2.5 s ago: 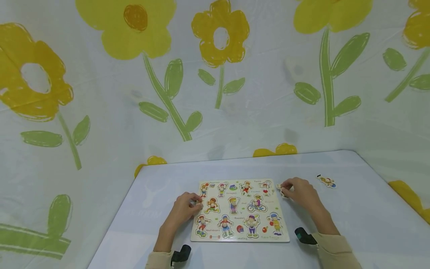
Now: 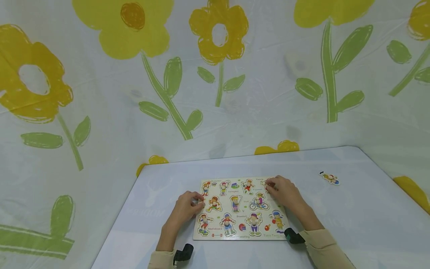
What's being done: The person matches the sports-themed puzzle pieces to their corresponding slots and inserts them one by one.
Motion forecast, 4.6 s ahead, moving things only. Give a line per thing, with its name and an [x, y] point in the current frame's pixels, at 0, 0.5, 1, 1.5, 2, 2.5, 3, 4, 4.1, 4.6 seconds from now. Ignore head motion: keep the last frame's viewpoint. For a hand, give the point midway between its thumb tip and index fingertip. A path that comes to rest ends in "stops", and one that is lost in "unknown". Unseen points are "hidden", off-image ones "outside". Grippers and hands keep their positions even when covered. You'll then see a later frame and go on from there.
table tennis player puzzle piece with blue cap: [330, 178] [330, 178] [330, 178] [330, 178] [328, 177] [329, 178] [326, 182] [326, 185] stops
right hand: [265, 187] [274, 185] [288, 181] [307, 179] [324, 178] [327, 180] [327, 183] [325, 186] stops

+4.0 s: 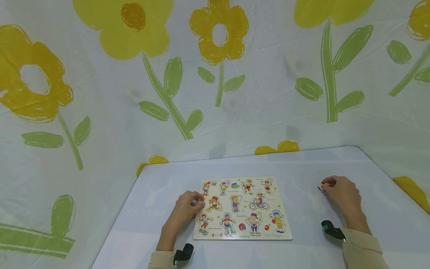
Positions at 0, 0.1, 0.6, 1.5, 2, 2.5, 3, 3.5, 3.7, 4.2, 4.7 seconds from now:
table tennis player puzzle piece with blue cap: [326, 185] [326, 185] [326, 185] [312, 188] [305, 192] [300, 196] [297, 200] [288, 209] [285, 213] [279, 223] [279, 223]
right hand: [325, 186] [325, 185] [326, 186] [312, 188] [302, 192] [298, 196] [293, 202] [284, 209] [281, 212] [275, 221] [275, 222]

